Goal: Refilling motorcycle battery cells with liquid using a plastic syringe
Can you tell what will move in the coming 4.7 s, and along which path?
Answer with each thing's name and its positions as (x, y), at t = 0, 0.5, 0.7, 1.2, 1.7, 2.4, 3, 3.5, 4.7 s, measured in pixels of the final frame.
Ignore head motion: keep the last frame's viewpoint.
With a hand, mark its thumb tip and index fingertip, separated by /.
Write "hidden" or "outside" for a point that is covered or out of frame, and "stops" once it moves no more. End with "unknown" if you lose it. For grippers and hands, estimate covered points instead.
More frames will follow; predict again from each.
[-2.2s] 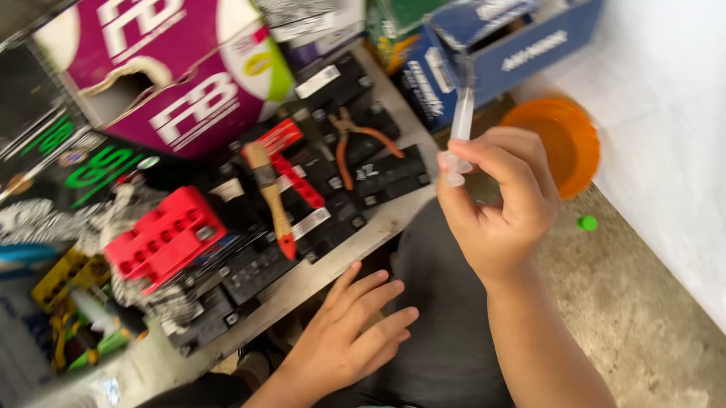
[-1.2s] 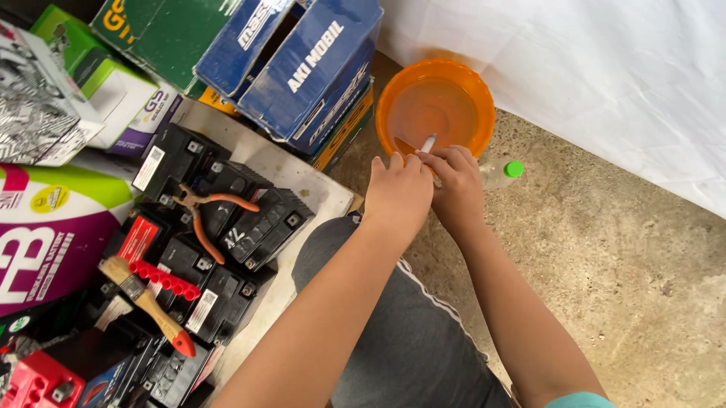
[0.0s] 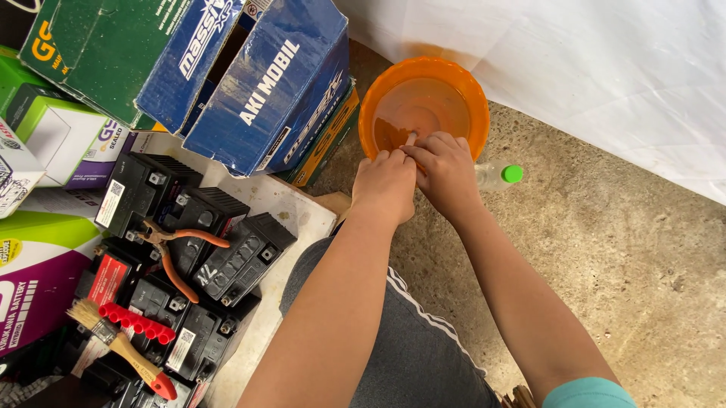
clear plastic syringe: (411, 142) (404, 139) (401, 137) (401, 138) (404, 141) (388, 176) outside outside outside
left hand: (402, 192)/(407, 164) (400, 190)/(403, 164) (403, 190)/(402, 162) (400, 184)/(405, 163) (400, 188)/(407, 171) (352, 250)/(357, 185) outside outside outside
right hand: (410, 157)/(405, 151) (409, 152)/(406, 151) (407, 150)/(405, 150) (410, 143)/(405, 142) (409, 141)/(412, 140) (396, 179)/(391, 170) outside outside outside

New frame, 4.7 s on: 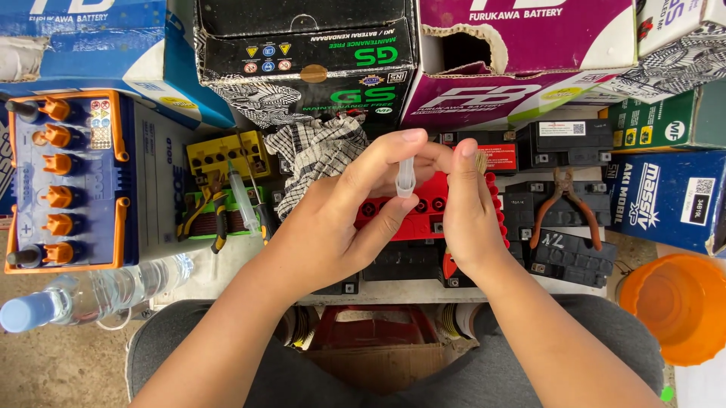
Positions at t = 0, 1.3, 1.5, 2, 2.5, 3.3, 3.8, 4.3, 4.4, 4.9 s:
clear plastic syringe: (405, 181) (412, 198) (412, 198) (415, 202) (416, 200) (414, 205) (416, 206) (421, 200) (423, 199) (423, 207)
left hand: (406, 203)/(420, 138) (416, 211)/(429, 171) (416, 211)/(429, 171) (421, 210)/(433, 177) (419, 209)/(439, 166) (420, 210)/(434, 179) (421, 210)/(437, 183) (420, 218)/(412, 127) (415, 208)/(411, 123) (439, 171)/(442, 133)
right hand: (470, 145)/(405, 148) (464, 144)/(395, 156) (464, 144)/(394, 157) (464, 145)/(395, 156) (464, 144)/(394, 157) (462, 147)/(396, 158) (461, 147)/(395, 159) (459, 146)/(396, 154) (459, 147)/(396, 156) (457, 144)/(396, 162)

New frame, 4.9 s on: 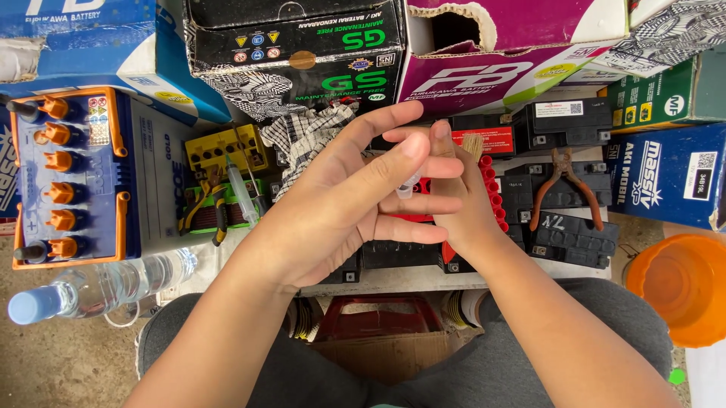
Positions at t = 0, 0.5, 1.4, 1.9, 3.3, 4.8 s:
clear plastic syringe: (407, 185) (406, 189) hidden hidden (401, 182) (550, 218)
left hand: (416, 143)/(427, 112) (423, 150)/(428, 103) (420, 153)/(419, 99) (417, 153)/(412, 98) (382, 233)/(373, 132) (416, 287)/(410, 217)
right hand: (443, 123)/(386, 147) (438, 126)/(388, 146) (438, 123)/(386, 143) (440, 123)/(387, 143) (386, 192)/(374, 145) (527, 212)/(545, 173)

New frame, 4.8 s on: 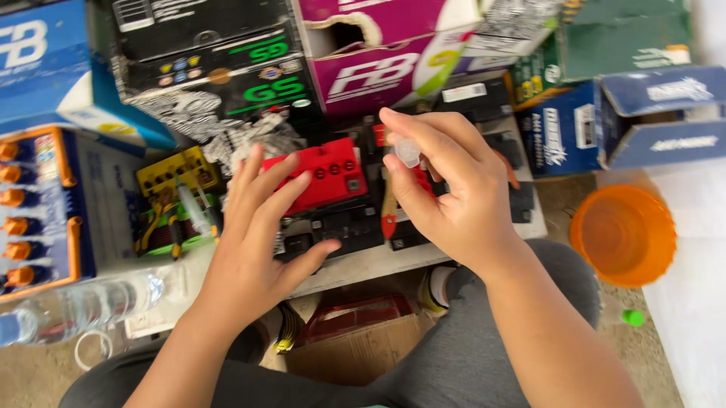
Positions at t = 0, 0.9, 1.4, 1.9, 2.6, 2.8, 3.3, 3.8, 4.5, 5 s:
clear plastic syringe: (406, 153) (691, 288) (694, 315) (681, 330) (666, 301) (668, 295) (645, 262) (630, 255) (619, 248) (611, 247)
left hand: (335, 242)/(308, 177) (496, 358)/(517, 343) (659, 404)/(674, 376) (659, 403)/(677, 376) (615, 339)/(614, 306) (615, 315)/(618, 279) (615, 288)/(631, 264) (609, 284)/(626, 266) (607, 273)/(612, 261) (601, 270)/(601, 262)
right hand: (393, 153)/(388, 116) (672, 297)/(697, 278) (673, 317)/(688, 312) (661, 329)/(682, 326) (646, 306)/(661, 297) (649, 295)/(666, 288) (620, 267)/(631, 263) (611, 262)/(617, 256) (608, 259)/(609, 255) (607, 261)/(608, 263)

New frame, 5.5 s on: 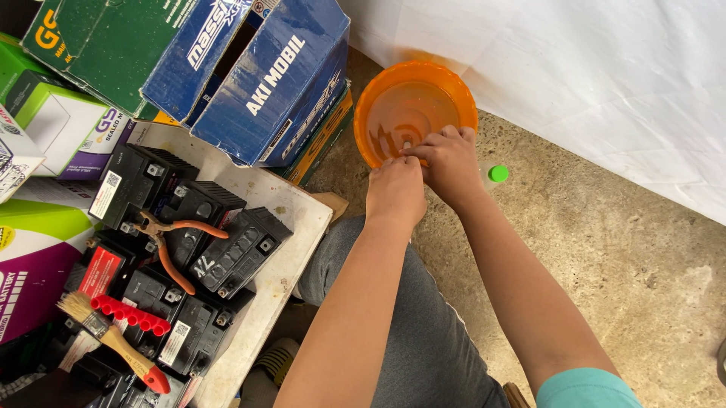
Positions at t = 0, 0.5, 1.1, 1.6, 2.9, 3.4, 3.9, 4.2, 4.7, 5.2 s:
clear plastic syringe: (407, 148) (406, 154) (410, 142) (399, 182) outside outside outside outside outside outside
left hand: (411, 185)/(410, 166) (406, 189)/(404, 164) (408, 195)/(407, 175) (377, 276)/(358, 234) outside outside outside outside outside outside
right hand: (413, 157)/(413, 159) (412, 153)/(407, 148) (420, 150)/(410, 144) (393, 178)/(389, 168) outside outside outside outside outside outside

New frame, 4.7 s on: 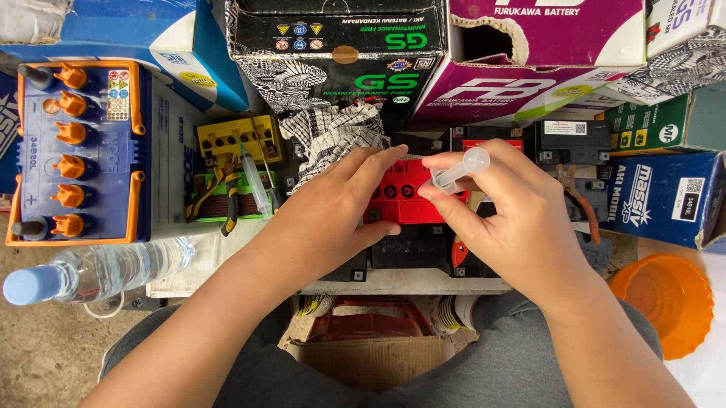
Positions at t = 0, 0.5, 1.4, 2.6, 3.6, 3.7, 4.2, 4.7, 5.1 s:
right hand: (427, 194)/(427, 158) (431, 199)/(481, 109) (441, 199)/(476, 143) (447, 194)/(471, 142) (447, 196)/(468, 150) (443, 195)/(466, 152) (440, 196)/(450, 147) (441, 194)/(451, 149) (433, 189)/(447, 143)

